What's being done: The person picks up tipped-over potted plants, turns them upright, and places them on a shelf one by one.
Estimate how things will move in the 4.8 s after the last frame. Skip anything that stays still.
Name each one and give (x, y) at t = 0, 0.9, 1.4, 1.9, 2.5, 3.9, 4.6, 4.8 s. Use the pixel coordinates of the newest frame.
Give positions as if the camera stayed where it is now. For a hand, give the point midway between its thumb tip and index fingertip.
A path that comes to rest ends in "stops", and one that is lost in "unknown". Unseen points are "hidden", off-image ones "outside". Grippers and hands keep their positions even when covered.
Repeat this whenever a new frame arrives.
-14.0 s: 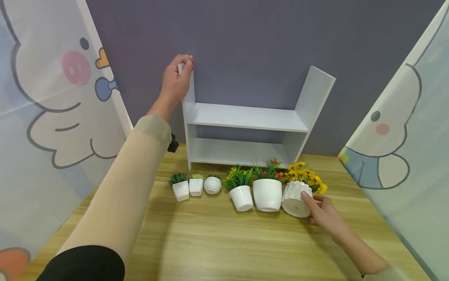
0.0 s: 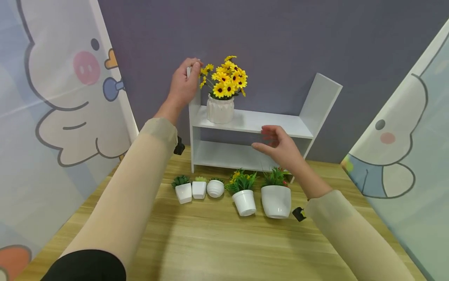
right hand: (259, 135) (299, 193) (293, 206) (287, 200) (283, 200) (287, 198) stops

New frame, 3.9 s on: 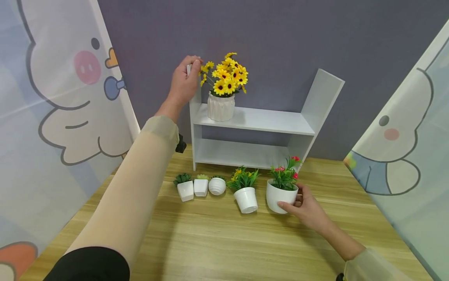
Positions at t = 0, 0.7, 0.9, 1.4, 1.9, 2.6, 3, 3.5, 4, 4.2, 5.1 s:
red flowers in round white pot: (283, 188) (282, 188) (282, 188) (281, 188) (281, 188) (281, 188) (281, 187) (282, 179) (280, 162) (279, 156) (271, 125)
right hand: (289, 196) (288, 197) (288, 198) (287, 197) (286, 199) (285, 197) (285, 195) (286, 184) (281, 171) (280, 165) (273, 135)

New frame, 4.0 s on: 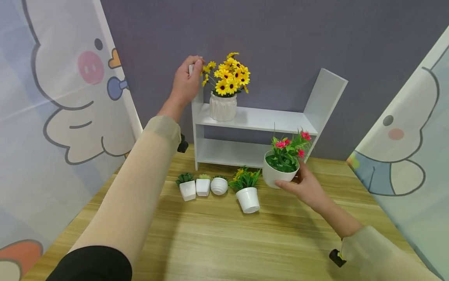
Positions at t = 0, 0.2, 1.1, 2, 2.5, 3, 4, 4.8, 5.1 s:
red flowers in round white pot: (282, 162) (281, 156) (273, 125) (269, 107) (266, 102) (263, 100) stops
right hand: (283, 172) (282, 165) (275, 135) (269, 116) (267, 111) (265, 108) (265, 106) (279, 119) (283, 132)

